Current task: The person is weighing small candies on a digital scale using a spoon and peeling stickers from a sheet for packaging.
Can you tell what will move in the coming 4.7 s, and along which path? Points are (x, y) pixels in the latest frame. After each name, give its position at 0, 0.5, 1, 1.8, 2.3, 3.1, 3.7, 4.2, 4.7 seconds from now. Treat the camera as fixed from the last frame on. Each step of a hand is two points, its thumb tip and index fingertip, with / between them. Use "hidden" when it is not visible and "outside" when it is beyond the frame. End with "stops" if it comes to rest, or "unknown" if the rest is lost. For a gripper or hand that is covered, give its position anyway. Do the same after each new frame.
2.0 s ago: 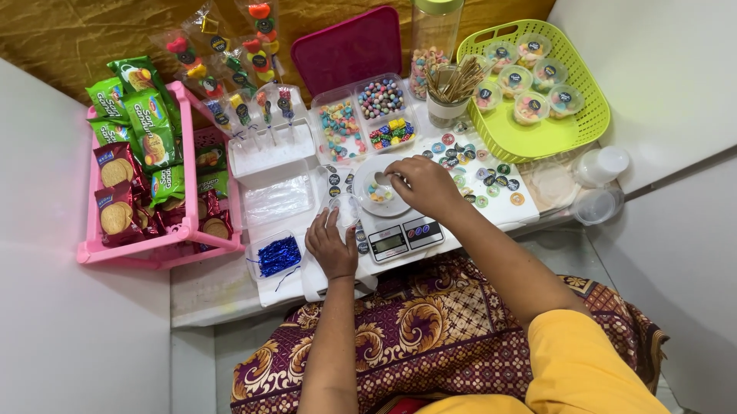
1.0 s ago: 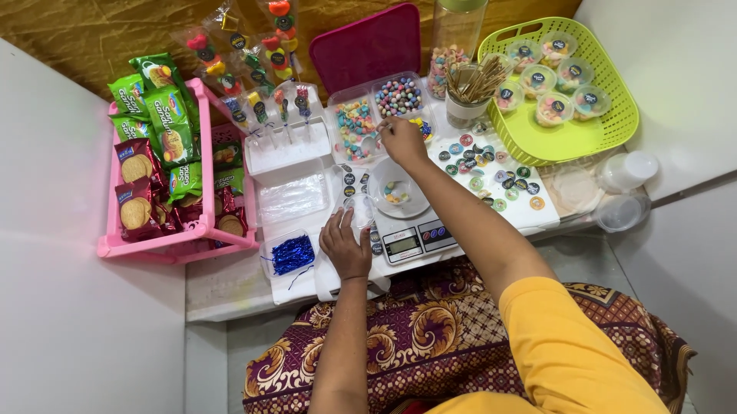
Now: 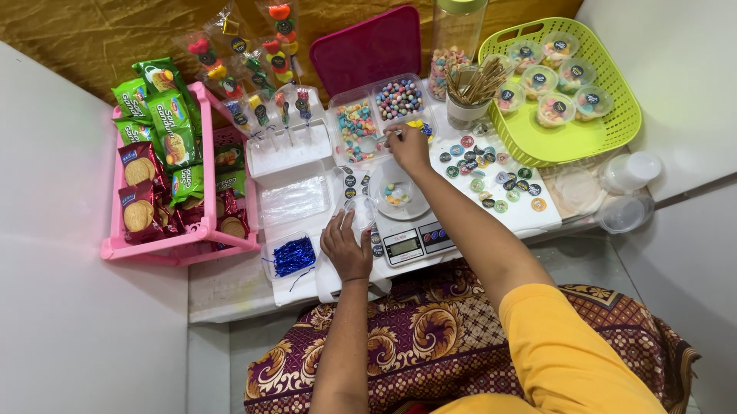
small metal spoon: (382, 139) (385, 138) (380, 136) (401, 143) (416, 176) (403, 146) (373, 135) (370, 145) (372, 146)
right hand: (390, 135)/(388, 131) (395, 133)/(389, 132) (381, 134)/(378, 132) (419, 133)/(413, 130) (420, 174)/(414, 171) (410, 148)/(407, 142) (379, 137)/(371, 133) (374, 144)/(368, 141) (378, 138)/(374, 137)

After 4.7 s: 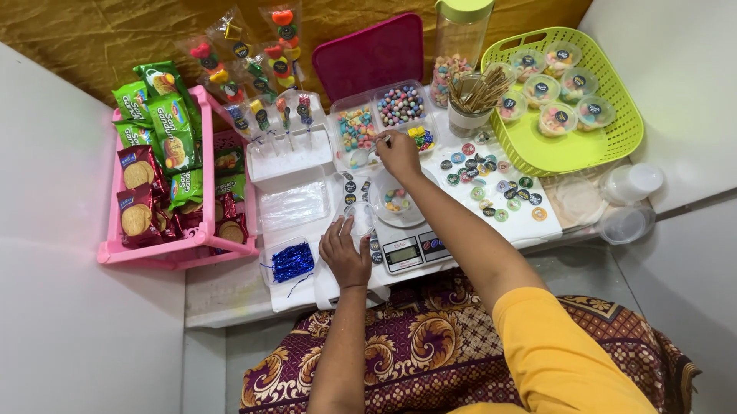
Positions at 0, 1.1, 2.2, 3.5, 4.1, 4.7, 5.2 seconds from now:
small metal spoon: (372, 151) (366, 149) (418, 163) (393, 189) (394, 186) (394, 184) (397, 151)
right hand: (378, 143)/(375, 142) (372, 144)/(364, 140) (428, 148)/(422, 151) (393, 190)/(392, 187) (397, 185)/(392, 180) (397, 180)/(394, 173) (400, 146)/(398, 143)

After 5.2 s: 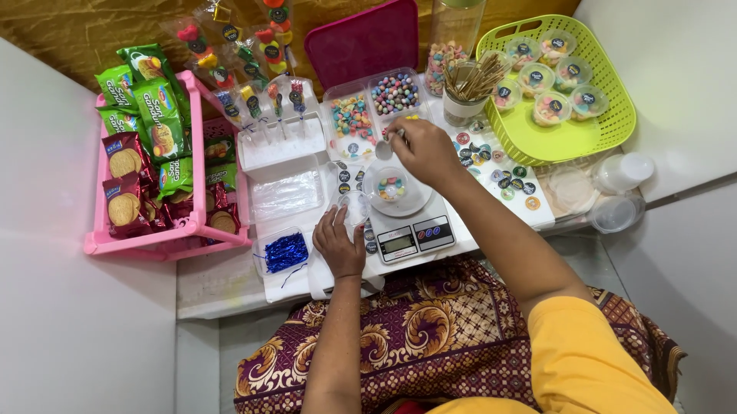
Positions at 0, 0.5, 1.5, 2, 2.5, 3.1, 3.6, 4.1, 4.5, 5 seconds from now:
small metal spoon: (390, 141) (363, 140) (378, 139) (409, 148) (400, 175) (399, 178) (400, 174) (393, 177) (393, 172) (369, 111)
right hand: (394, 136)/(392, 133) (368, 134)/(364, 132) (390, 129)/(382, 130) (424, 131)/(419, 133) (403, 172)/(398, 172) (401, 174)/(398, 172) (402, 169)/(398, 166) (396, 173)/(392, 172) (399, 166)/(394, 163) (373, 115)/(367, 106)

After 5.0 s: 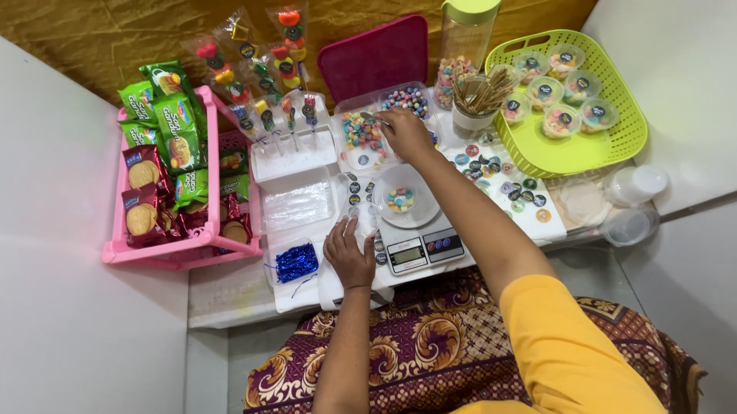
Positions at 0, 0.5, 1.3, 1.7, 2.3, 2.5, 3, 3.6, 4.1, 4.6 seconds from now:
small metal spoon: (378, 122) (371, 144) (372, 137) (372, 142) (378, 137) (379, 143) (387, 145) (415, 158) (421, 190) (413, 202)
right hand: (382, 126)/(376, 117) (384, 146)/(377, 145) (384, 139)/(376, 137) (384, 144)/(379, 145) (389, 139)/(383, 136) (388, 144)/(382, 142) (399, 141)/(394, 140) (434, 154)/(427, 149) (437, 196)/(429, 191) (413, 207)/(410, 198)

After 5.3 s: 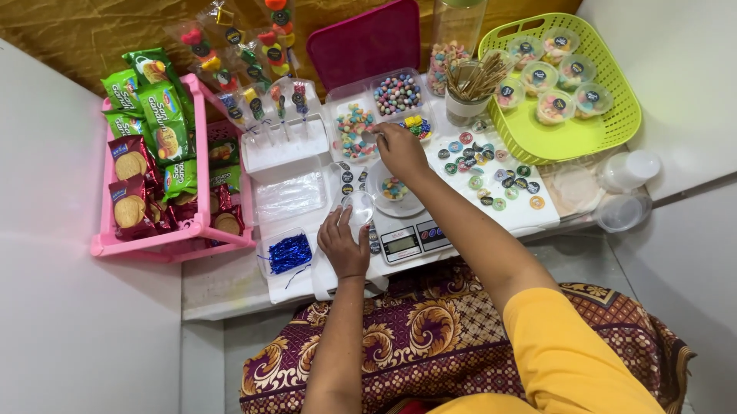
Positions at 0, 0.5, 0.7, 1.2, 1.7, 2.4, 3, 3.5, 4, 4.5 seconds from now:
small metal spoon: (372, 135) (372, 136) (377, 137) (379, 132) (371, 131) (377, 129) (381, 133) (398, 133) (414, 166) (400, 179)
right hand: (380, 135)/(372, 131) (382, 136)/(375, 132) (389, 135)/(382, 133) (393, 132)/(386, 126) (382, 132)/(372, 128) (386, 129)/(380, 127) (396, 129)/(392, 127) (417, 128)/(411, 125) (424, 163)/(419, 160) (407, 175)/(402, 175)

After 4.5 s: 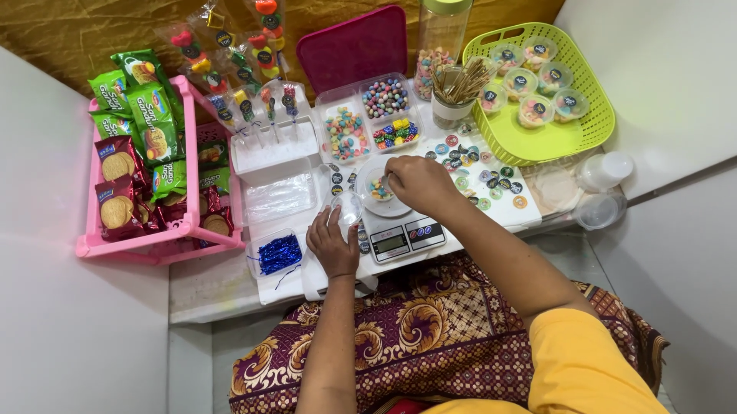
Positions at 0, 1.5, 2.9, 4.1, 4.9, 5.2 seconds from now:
small metal spoon: (388, 177) (387, 179) (358, 131) (377, 136) (401, 139) (404, 159)
right hand: (396, 172)/(390, 173) (389, 179)/(386, 177) (357, 138)/(354, 135) (380, 131)/(376, 131) (414, 127)/(408, 128) (410, 152)/(405, 151)

